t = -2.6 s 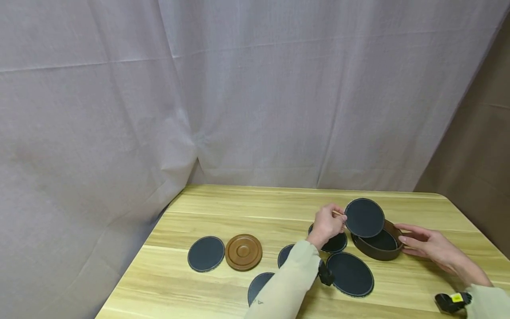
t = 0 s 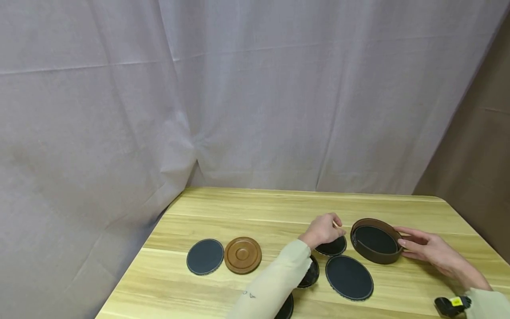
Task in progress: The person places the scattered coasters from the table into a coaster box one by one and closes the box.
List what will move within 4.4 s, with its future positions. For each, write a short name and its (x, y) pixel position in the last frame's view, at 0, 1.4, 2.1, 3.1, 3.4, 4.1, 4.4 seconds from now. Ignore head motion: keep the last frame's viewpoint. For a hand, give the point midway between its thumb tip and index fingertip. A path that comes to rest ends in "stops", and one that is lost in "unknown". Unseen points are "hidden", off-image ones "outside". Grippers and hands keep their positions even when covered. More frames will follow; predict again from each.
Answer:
black round coaster: (331, 245) (328, 240) (329, 238) (337, 234) (342, 229) (352, 220) (356, 222)
left hand: (350, 229) (326, 232) (325, 226) (335, 216) (338, 211) (345, 204) (347, 207)

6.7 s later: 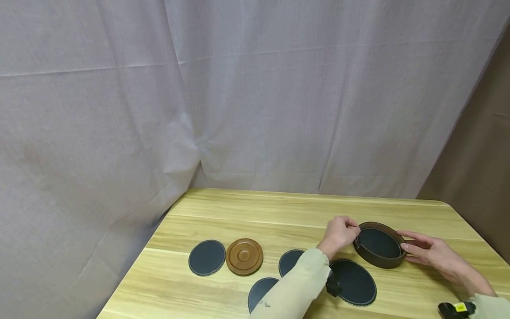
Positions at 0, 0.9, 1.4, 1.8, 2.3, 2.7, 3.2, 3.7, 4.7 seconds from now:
black round coaster: (354, 282) (354, 282) (354, 282) (354, 282) (354, 282) (352, 281) (352, 282) (353, 281) (361, 274)
left hand: (367, 229) (367, 240) (367, 253) (364, 257) (360, 265) (356, 269) (353, 271) (354, 266) (354, 255)

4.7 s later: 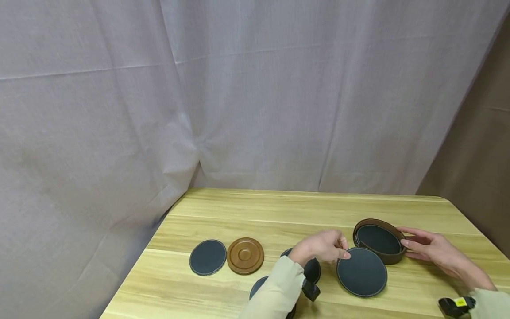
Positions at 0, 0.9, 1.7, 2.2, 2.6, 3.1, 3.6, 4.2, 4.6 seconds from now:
black round coaster: (362, 271) (366, 233) (367, 221) (370, 227) (379, 234) (381, 238) stops
left hand: (355, 253) (353, 228) (356, 221) (361, 226) (369, 227) (369, 233) (364, 240) (358, 234) (349, 232)

